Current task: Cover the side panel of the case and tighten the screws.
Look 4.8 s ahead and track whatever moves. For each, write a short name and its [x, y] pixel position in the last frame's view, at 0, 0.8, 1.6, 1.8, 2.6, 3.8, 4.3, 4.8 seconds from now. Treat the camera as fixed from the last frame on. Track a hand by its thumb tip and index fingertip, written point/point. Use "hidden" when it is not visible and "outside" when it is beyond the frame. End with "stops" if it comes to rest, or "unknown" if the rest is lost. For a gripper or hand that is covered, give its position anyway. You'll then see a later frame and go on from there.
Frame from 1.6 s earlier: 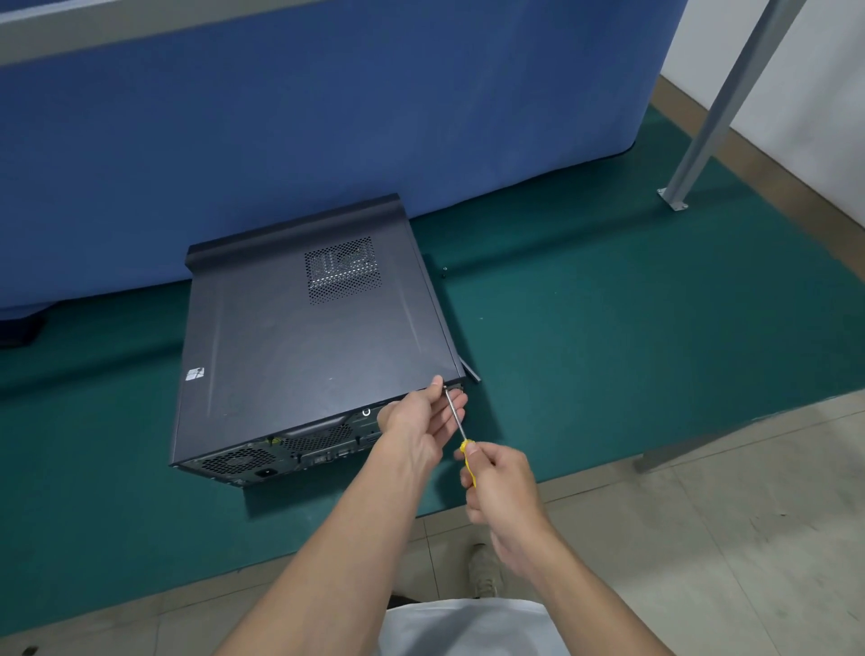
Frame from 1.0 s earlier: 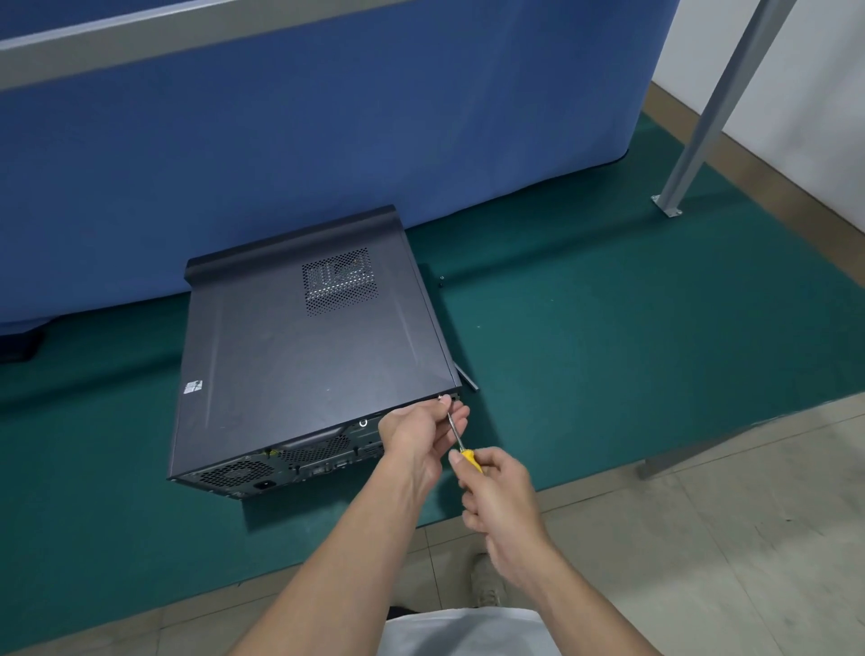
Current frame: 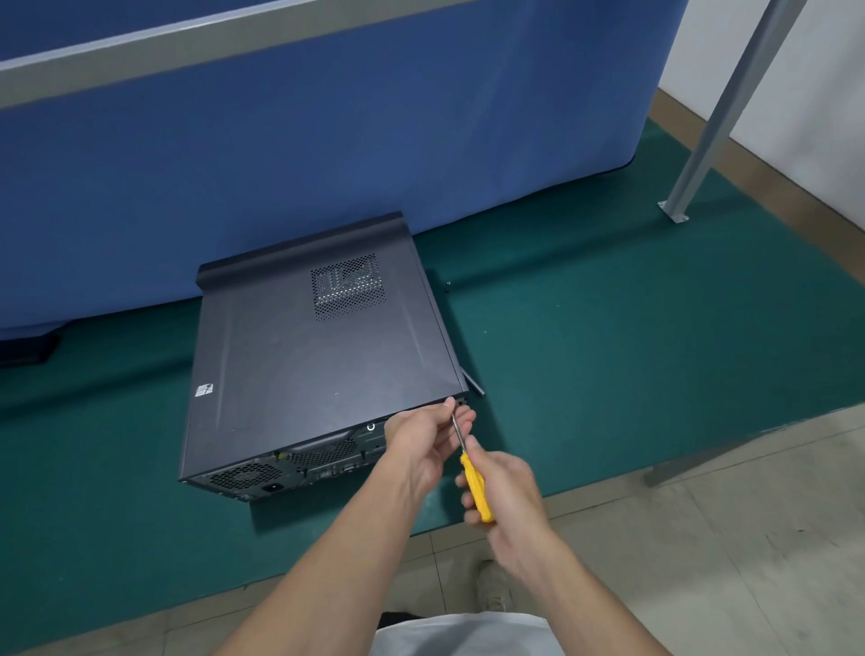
yellow-handled screwdriver: [468, 463] [464, 460] [467, 458] [475, 455] [463, 448] [483, 322] [460, 284] [446, 274]
left hand: [458, 405]/[462, 412] [461, 413]/[466, 412] [461, 406]/[469, 409] [466, 406]/[467, 409] [454, 395]/[467, 409] [404, 303]/[380, 284] stops
right hand: [461, 442]/[456, 469] [456, 452]/[449, 464] [466, 445]/[457, 461] [464, 449]/[471, 475] [461, 450]/[454, 478] [480, 325]/[477, 334] [462, 287]/[467, 284] [456, 283]/[449, 284]

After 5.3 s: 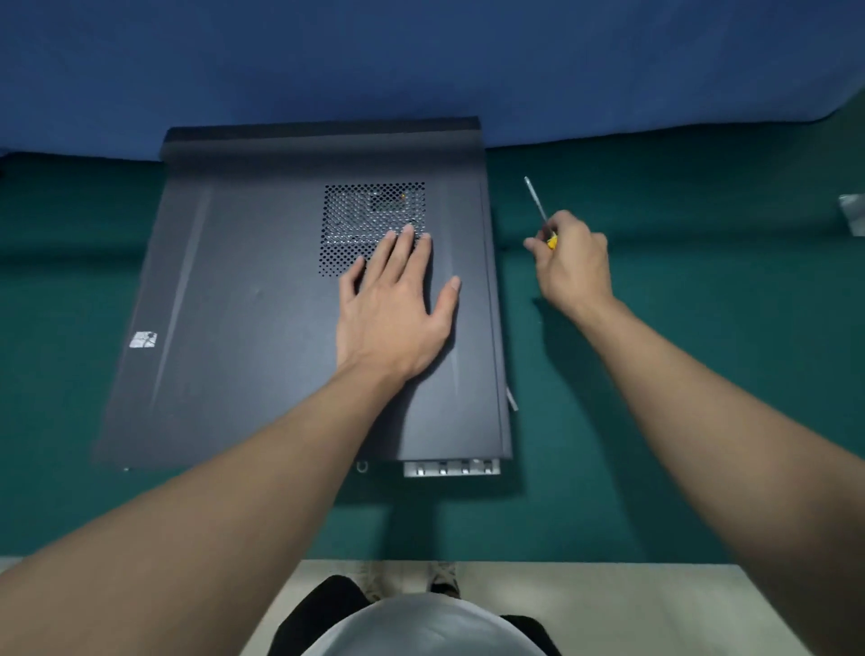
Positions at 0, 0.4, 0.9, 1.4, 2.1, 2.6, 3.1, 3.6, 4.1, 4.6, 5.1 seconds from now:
yellow-handled screwdriver: [551, 237] [504, 332] [318, 459] [244, 493] [250, 483] [245, 497] [219, 566] [220, 560] [211, 576] [211, 576] [200, 592]
left hand: [451, 278]/[422, 234] [359, 390]/[360, 343] [176, 467]/[182, 415] [125, 461]/[143, 431] [205, 474]/[224, 478] [219, 468]/[222, 475] [220, 472]/[226, 476] [220, 472]/[227, 476] [229, 480]/[229, 477] [233, 485]/[228, 478] [231, 483]/[238, 482]
right hand: [530, 237]/[540, 239] [456, 335]/[456, 344] [276, 454]/[265, 460] [210, 478]/[204, 475] [228, 473]/[228, 473] [218, 485]/[243, 489] [210, 556]/[193, 575] [207, 555]/[189, 577] [189, 565]/[201, 572] [193, 562]/[186, 587] [191, 563]/[168, 591]

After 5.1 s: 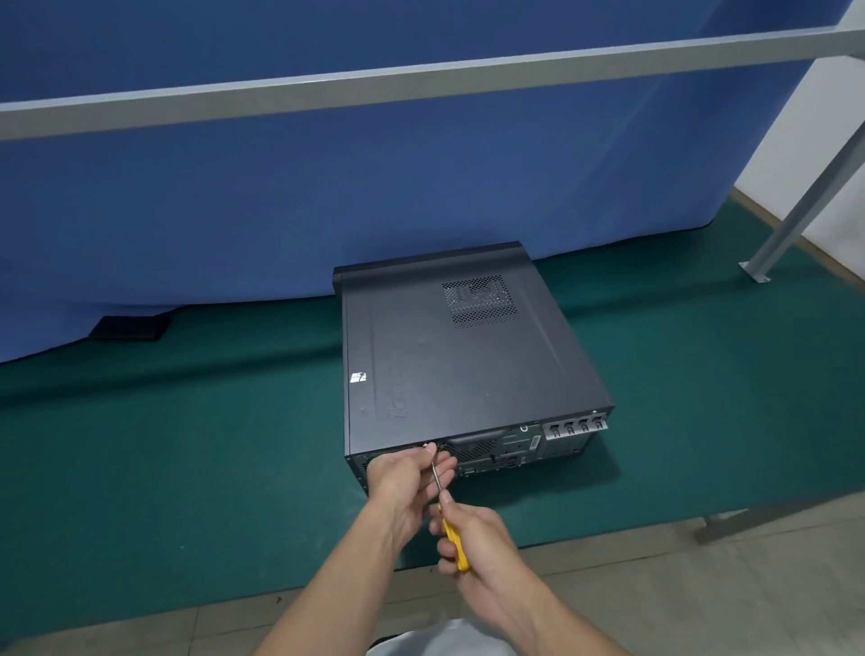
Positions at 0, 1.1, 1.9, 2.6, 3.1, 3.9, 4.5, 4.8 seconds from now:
yellow-handled screwdriver: [446, 514] [445, 502] [443, 502] [438, 504] [444, 504] [440, 491] [435, 487] [433, 475]
left hand: [438, 453]/[440, 455] [438, 454]/[438, 453] [434, 451]/[438, 454] [422, 435]/[431, 455] [433, 453]/[435, 457] [418, 435]/[432, 454] [424, 438]/[429, 455] [426, 438]/[423, 453]
right hand: [434, 497]/[425, 516] [439, 496]/[432, 518] [431, 495]/[432, 527] [430, 486]/[430, 507] [434, 496]/[436, 524] [438, 485]/[427, 513] [432, 481]/[435, 499] [440, 472]/[427, 497]

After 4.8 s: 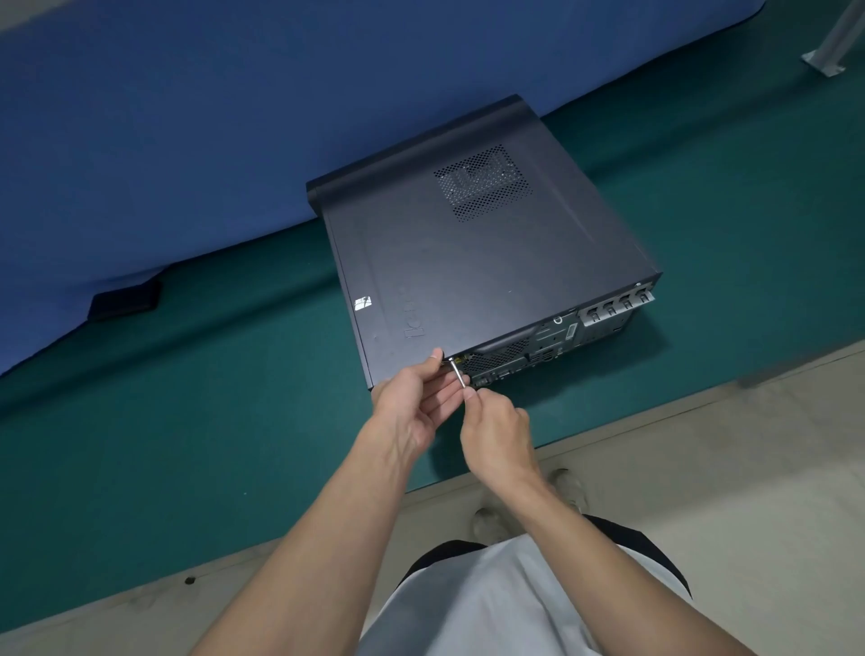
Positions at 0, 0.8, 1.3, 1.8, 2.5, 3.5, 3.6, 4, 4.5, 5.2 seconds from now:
yellow-handled screwdriver: [466, 390] [549, 340] [652, 197] [581, 181] [576, 169] [700, 271] [692, 276] [657, 305] [647, 306] [657, 295]
small silver screw: hidden hidden hidden hidden hidden [656, 279] [650, 281] [621, 307] [616, 303] [617, 299]
left hand: [451, 354]/[452, 369] [448, 328]/[440, 347] [557, 211]/[530, 197] [545, 165]/[515, 155] [547, 167]/[516, 157] [586, 296]/[569, 287] [585, 295]/[570, 279] [607, 317]/[621, 318] [618, 311]/[626, 302] [621, 282]/[630, 297]
right hand: [474, 385]/[464, 412] [529, 316]/[535, 342] [640, 193]/[642, 219] [576, 184]/[574, 187] [561, 178]/[568, 177] [653, 277]/[659, 276] [649, 282]/[651, 282] [628, 304]/[626, 301] [623, 302]/[623, 298] [624, 295]/[645, 297]

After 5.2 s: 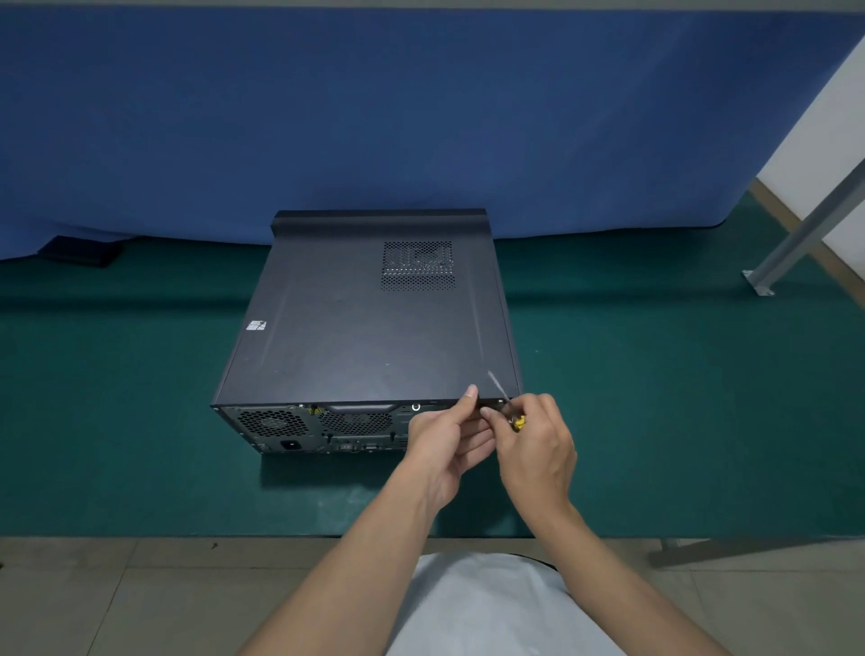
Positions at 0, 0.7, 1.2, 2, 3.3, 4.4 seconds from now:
yellow-handled screwdriver: [516, 418] [510, 464] [505, 468] [497, 486] [494, 476] [501, 469]
left hand: [484, 392]/[494, 411] [484, 392]/[489, 412] [483, 391]/[488, 413] [494, 417]/[495, 419] [494, 415]/[503, 420] [500, 420]/[492, 418]
right hand: [488, 407]/[507, 416] [498, 455]/[488, 465] [498, 461]/[487, 483] [490, 455]/[484, 480] [496, 459]/[479, 476] [489, 458]/[480, 488]

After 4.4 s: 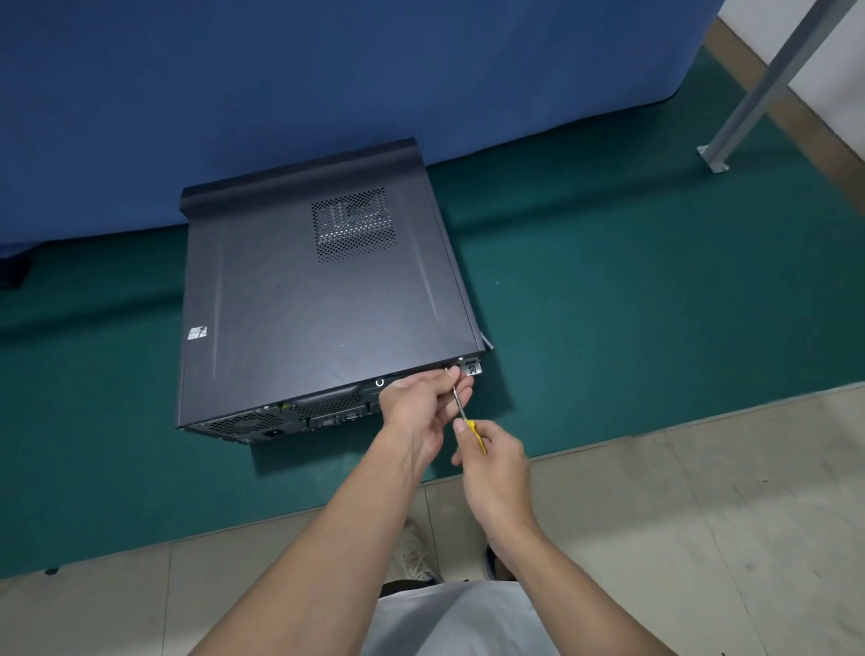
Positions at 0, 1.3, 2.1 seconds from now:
yellow-handled screwdriver: [470, 425] [461, 408] [531, 337]
left hand: [464, 377]/[456, 376] [425, 340]/[464, 375] [408, 289]/[402, 320]
right hand: [457, 417]/[454, 446] [462, 407]/[459, 443] [536, 330]/[521, 349]

